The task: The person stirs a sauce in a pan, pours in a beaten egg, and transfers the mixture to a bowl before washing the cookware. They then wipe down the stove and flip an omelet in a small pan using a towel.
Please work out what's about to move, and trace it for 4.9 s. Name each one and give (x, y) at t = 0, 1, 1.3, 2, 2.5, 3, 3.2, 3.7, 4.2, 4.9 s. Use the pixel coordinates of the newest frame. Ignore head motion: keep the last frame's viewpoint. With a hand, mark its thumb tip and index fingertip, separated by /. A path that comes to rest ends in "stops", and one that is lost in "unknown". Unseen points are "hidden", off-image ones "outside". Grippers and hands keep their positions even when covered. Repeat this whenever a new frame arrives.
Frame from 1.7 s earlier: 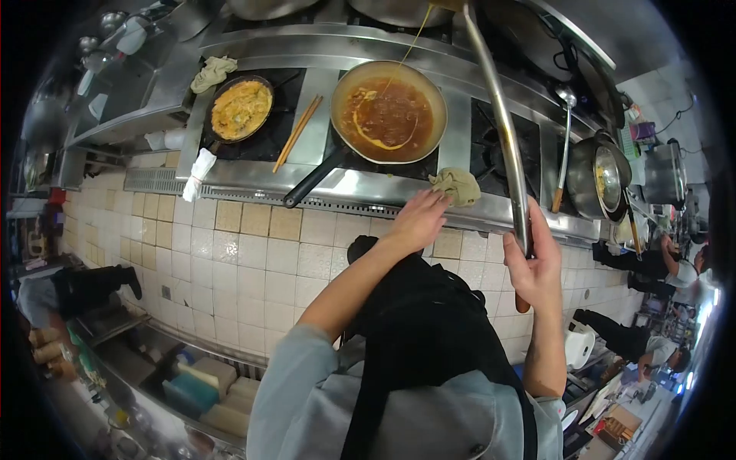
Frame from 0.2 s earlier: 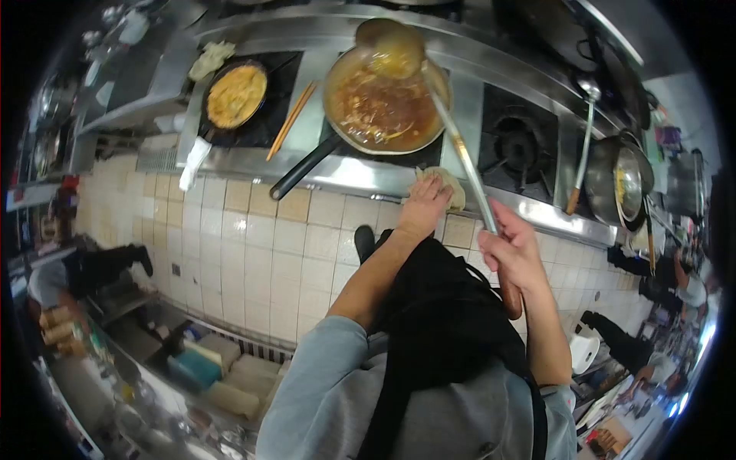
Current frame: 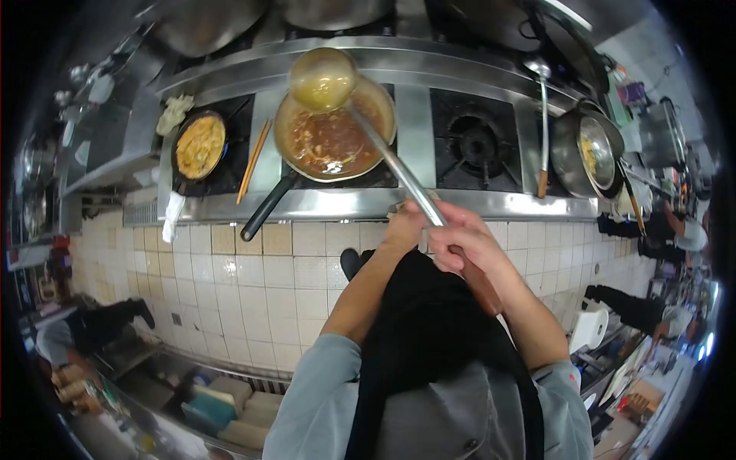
large frying pan with black handle: (335, 132) (335, 132) (335, 132) (335, 132) (335, 132) (335, 132) (334, 125) (341, 119) (346, 118) (331, 127)
large steel ladle with wooden grip: (389, 159) (550, 169) (547, 167) (557, 187) (563, 181) (509, 158) (465, 132) (387, 175) (393, 191) (367, 176)
beige wiping cloth: (399, 209) (435, 81) (426, 81) (435, 184) (489, 188) (477, 191) stops
left hand: (426, 221)/(431, 210) (436, 73)/(428, 52) (429, 86)/(427, 75) (440, 198)/(449, 179) (481, 198)/(491, 176) (285, 203)/(257, 180) (263, 207)/(239, 187) (318, 233)/(314, 230) (326, 229)/(326, 225) (311, 261)/(290, 229)
right hand: (436, 236)/(413, 207) (571, 279)/(550, 254) (562, 266)/(543, 248) (573, 271)/(554, 251) (573, 287)/(558, 261) (532, 284)/(518, 250) (485, 276)/(484, 237) (386, 296)/(401, 263) (389, 298)/(406, 266) (374, 266)/(381, 235)

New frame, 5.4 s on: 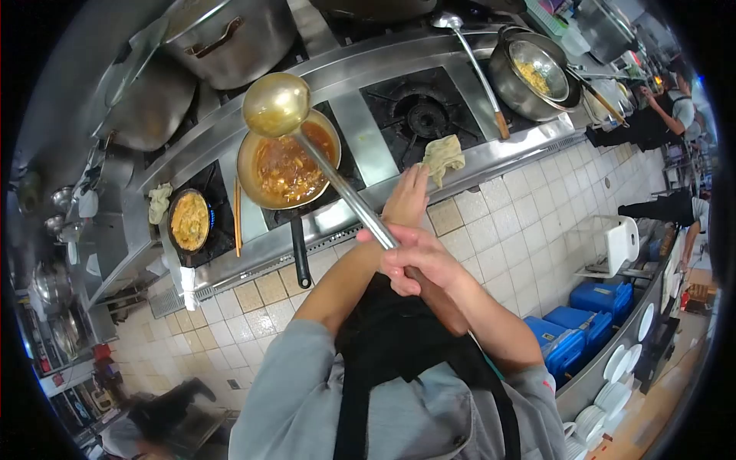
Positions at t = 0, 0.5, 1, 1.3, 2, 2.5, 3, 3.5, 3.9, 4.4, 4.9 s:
large steel ladle with wooden grip: (338, 184) (359, 143) (390, 105) (405, 103) (390, 156) (334, 190) (310, 194) (343, 177) (341, 194) (338, 187) (318, 191)
beige wiping cloth: (443, 156) (442, 138) (359, 118) (387, 170) (427, 146) stops
left hand: (427, 200)/(428, 167) (432, 146)/(438, 133) (369, 130)/(363, 124) (393, 182)/(388, 177) (328, 216)/(322, 202) (309, 256)/(301, 256) (288, 256)/(278, 248) (254, 285)/(261, 283) (278, 343)/(277, 345) (273, 337)/(273, 331) (276, 352)/(274, 345)
right hand: (390, 256)/(363, 236) (430, 236)/(399, 214) (443, 193)/(415, 175) (460, 200)/(429, 181) (451, 253)/(426, 228) (380, 272)/(377, 239) (330, 288)/(338, 258) (357, 278)/(364, 255) (354, 280)/(367, 255) (353, 245)/(361, 224) (337, 231)/(342, 211)

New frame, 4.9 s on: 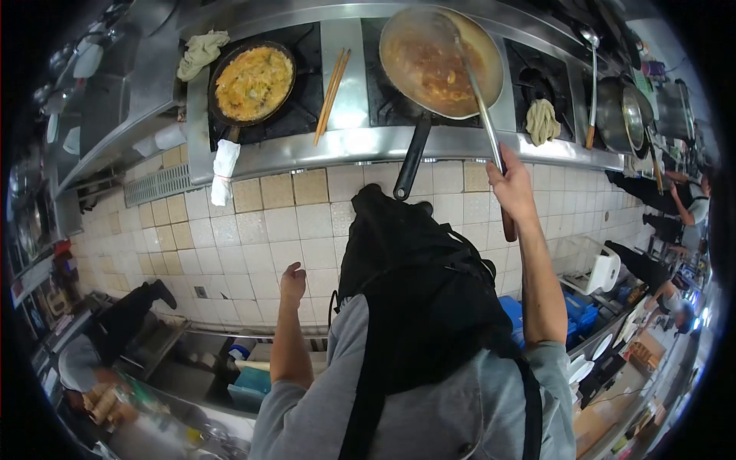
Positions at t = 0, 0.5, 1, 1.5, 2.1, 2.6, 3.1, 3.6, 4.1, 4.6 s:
large frying pan with black handle: (439, 64) (439, 64) (440, 63) (438, 62) (438, 64) (440, 62) (439, 64) (439, 64) (436, 66) (505, 118)
large steel ladle with wooden grip: (483, 115) (497, 123) (516, 122) (485, 115) (464, 132) (463, 136) (513, 114) (494, 153) (518, 140) (570, 243)
left hand: (302, 273)/(298, 263) (347, 192)/(346, 185) (428, 161)/(419, 157) (416, 152)/(412, 155) (413, 154)/(412, 155) (413, 152)/(411, 150) (419, 146)/(409, 150) (410, 153)/(391, 157) (380, 146)/(356, 147) (448, 195)/(427, 177)
right hand: (492, 164)/(497, 147) (519, 214)/(526, 190) (519, 189)/(529, 172) (492, 166)/(494, 152) (477, 196)/(469, 189) (485, 186)/(465, 176) (514, 175)/(521, 158) (499, 211)/(490, 201) (515, 240)/(523, 212) (537, 314)/(551, 292)

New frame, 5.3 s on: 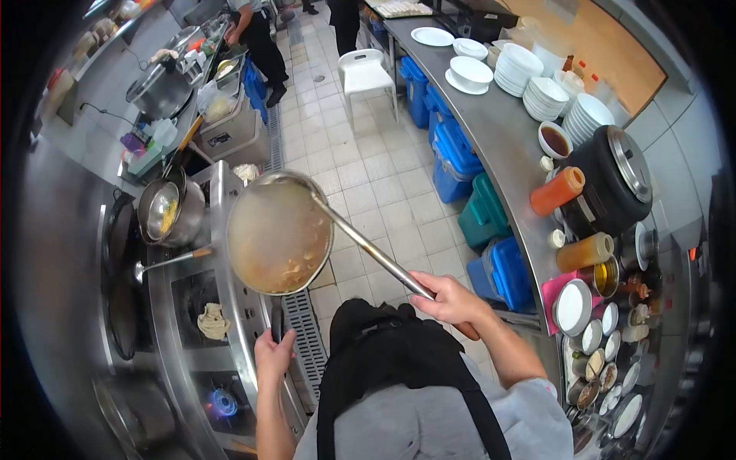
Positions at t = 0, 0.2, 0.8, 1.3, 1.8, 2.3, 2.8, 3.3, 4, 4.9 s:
large frying pan with black handle: (279, 235) (303, 187) (367, 63) (439, 32) (450, 30) (455, 27) (459, 26) (460, 25) (463, 26) (463, 20)
large steel ladle with wooden grip: (359, 239) (377, 200) (409, 102) (482, 69) (500, 66) (490, 62) (490, 62) (494, 64) (487, 60) (476, 63)
left hand: (293, 332)/(290, 334) (294, 280)/(290, 284) (322, 113)/(309, 120) (403, 59)/(391, 63) (414, 48)/(403, 48) (416, 39)/(405, 37) (419, 37)/(408, 35) (423, 34)/(410, 34) (422, 31)/(411, 31) (420, 27)/(410, 27)
right hand: (415, 303)/(404, 276) (414, 262)/(409, 237) (411, 158)/(418, 146) (484, 108)/(487, 102) (494, 88)/(499, 87) (483, 80)/(489, 79) (483, 79)/(489, 79) (486, 82)/(494, 83) (482, 77)/(490, 77) (477, 79)/(484, 71)

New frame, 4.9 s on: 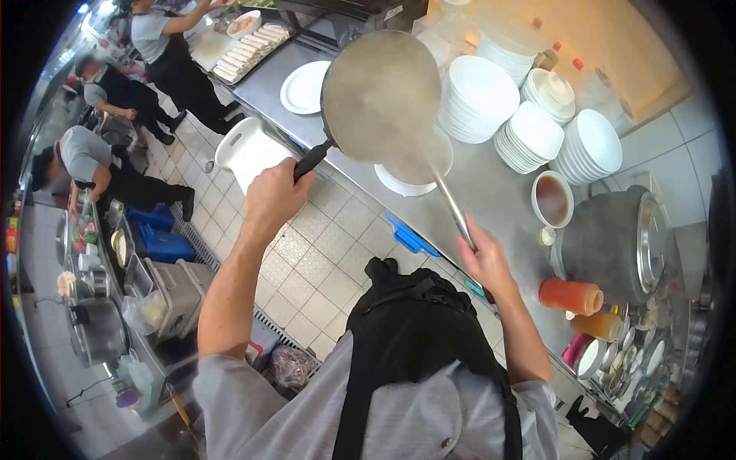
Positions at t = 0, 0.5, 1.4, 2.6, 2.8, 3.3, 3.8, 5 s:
large frying pan with black handle: (381, 97) (382, 92) (403, 99) (389, 78) (417, 99) (598, 269) (596, 402) outside
large steel ladle with wooden grip: (444, 193) (448, 200) (477, 173) (464, 210) (498, 184) (600, 336) (570, 454) outside
left hand: (311, 174)/(291, 181) (305, 173)/(289, 177) (314, 183)/(298, 182) (322, 171)/(305, 179) (349, 197)/(326, 205) (522, 336)/(512, 327) (559, 420)/(562, 413) outside
right hand: (462, 242)/(466, 213) (477, 259)/(479, 232) (484, 253)/(493, 234) (478, 310)/(489, 284) (492, 306)/(492, 281) (540, 424)/(546, 397) outside outside

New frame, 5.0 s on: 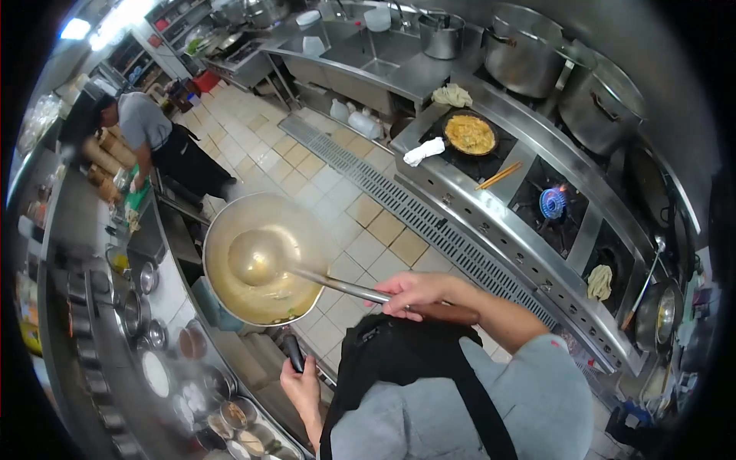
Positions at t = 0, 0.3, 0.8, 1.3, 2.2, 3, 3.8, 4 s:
large frying pan with black handle: (267, 261) (242, 238) (257, 145) (331, 68) (381, 60) (386, 79) stops
large steel ladle with wooden grip: (333, 284) (290, 229) (265, 133) (324, 69) (371, 37) (368, 31) (375, 51) (375, 53)
left hand: (309, 356)/(307, 363) (276, 307)/(275, 314) (235, 190)/(232, 197) (290, 98)/(281, 102) (347, 55)/(346, 57) (361, 46)/(373, 54) outside outside
right hand: (386, 313)/(368, 309) (330, 244)/(327, 251) (281, 148)/(280, 152) (326, 88)/(326, 89) (362, 41)/(364, 46) (359, 26)/(361, 34) (367, 49)/(366, 51) (368, 50)/(371, 55)

